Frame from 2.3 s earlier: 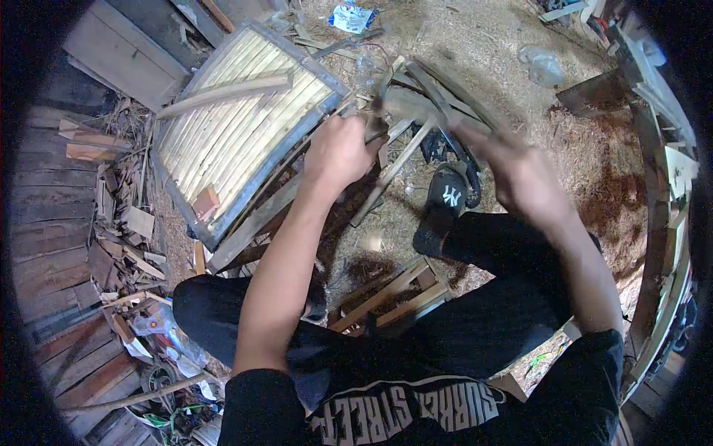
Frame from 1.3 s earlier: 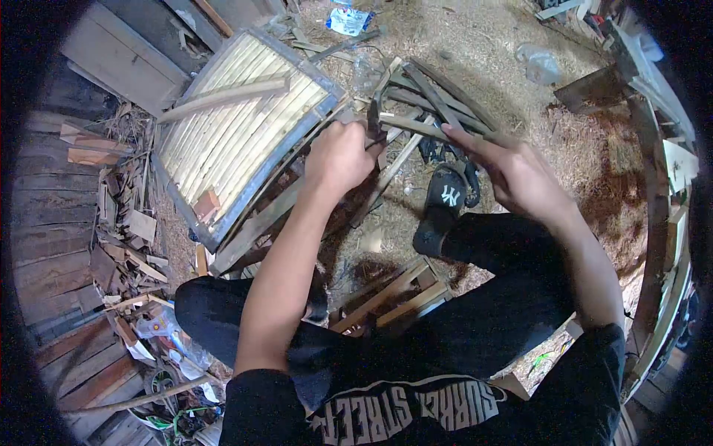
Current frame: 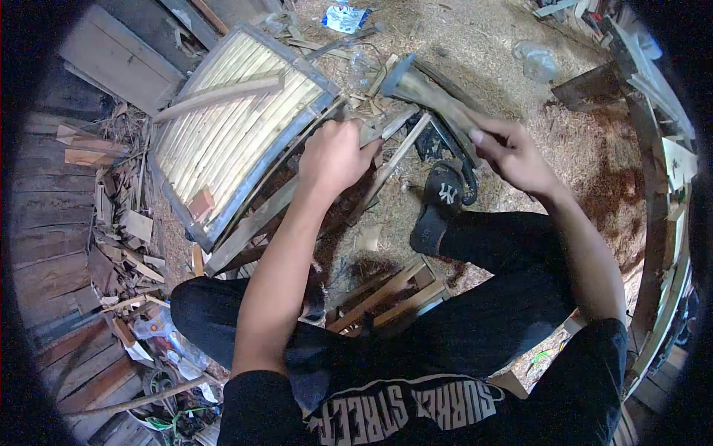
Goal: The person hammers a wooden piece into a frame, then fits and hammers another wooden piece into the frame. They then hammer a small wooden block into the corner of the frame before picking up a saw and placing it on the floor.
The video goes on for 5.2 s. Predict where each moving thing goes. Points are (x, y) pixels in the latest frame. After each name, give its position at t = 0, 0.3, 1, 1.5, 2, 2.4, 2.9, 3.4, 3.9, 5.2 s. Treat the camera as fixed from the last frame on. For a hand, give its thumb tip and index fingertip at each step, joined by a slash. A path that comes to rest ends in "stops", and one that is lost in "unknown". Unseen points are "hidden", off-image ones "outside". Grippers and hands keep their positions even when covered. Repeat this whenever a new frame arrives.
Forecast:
hammer with wooden handle: (442, 104) (441, 93) (428, 106) (432, 105) (434, 108) (450, 95) (428, 177) (409, 173) (407, 167) (447, 107)
left hand: (374, 144)/(354, 135) (380, 150)/(356, 140) (375, 148)/(357, 135) (380, 150)/(361, 138) (383, 149)/(363, 139) (380, 150)/(360, 142) (372, 147)/(347, 133) (364, 150)/(345, 137) (346, 155)/(322, 147) (354, 163)/(330, 155)
right hand: (471, 136)/(457, 112) (467, 123)/(456, 109) (461, 128)/(443, 113) (466, 117)/(447, 107) (467, 122)/(451, 112) (479, 132)/(462, 101) (455, 242)/(454, 193) (440, 235)/(427, 187) (441, 233)/(427, 183) (479, 201)/(464, 136)

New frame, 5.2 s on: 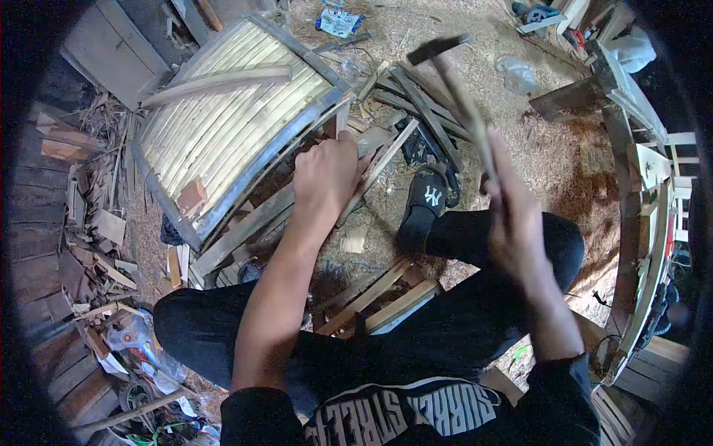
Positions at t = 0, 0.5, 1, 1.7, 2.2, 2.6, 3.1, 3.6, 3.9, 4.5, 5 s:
hammer with wooden handle: (468, 109) (425, 104) (421, 112) (427, 116) (428, 107) (436, 132) (401, 196) (378, 197) (397, 194) (483, 111) (431, 84)
left hand: (362, 159)/(337, 150) (377, 149)/(336, 147) (381, 156)/(339, 154) (383, 161)/(342, 161) (383, 159)/(342, 156) (367, 153)/(343, 144) (336, 167)/(315, 178) (322, 164)/(310, 180) (326, 164)/(316, 177) (345, 174)/(309, 175) (348, 171)/(309, 170)
right hand: (490, 193)/(484, 135) (461, 111)/(449, 102) (457, 114)/(446, 105) (460, 119)/(450, 110) (463, 116)/(450, 109) (477, 183)/(464, 143) (422, 259)/(418, 213) (407, 258)/(401, 220) (410, 253)/(412, 210) (501, 144)/(494, 150) (464, 105)/(450, 103)

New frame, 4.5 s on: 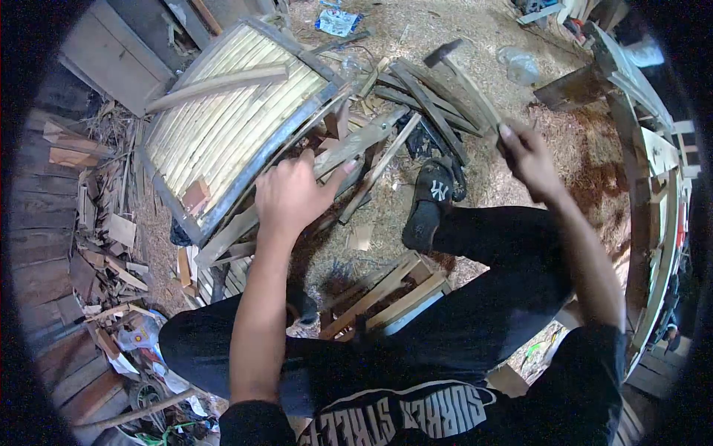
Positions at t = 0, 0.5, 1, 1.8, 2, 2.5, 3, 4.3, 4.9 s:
hammer with wooden handle: (479, 98) (425, 74) (420, 98) (433, 85) (447, 97) (437, 148) (436, 151) (455, 111) (454, 135)
left hand: (341, 167)/(307, 169) (345, 163)/(307, 164) (346, 169)/(309, 172) (348, 166)/(313, 168) (351, 165)/(315, 164) (349, 164)/(314, 167) (350, 164)/(316, 166) (357, 167)/(323, 170) (355, 168)/(319, 173)
right hand: (499, 130)/(494, 138) (459, 93)/(447, 92) (455, 101)/(446, 101) (469, 110)/(459, 103) (486, 136)/(460, 102) (483, 214)/(469, 162) (492, 220)/(469, 163) (509, 222)/(486, 153) (492, 162)/(483, 141)

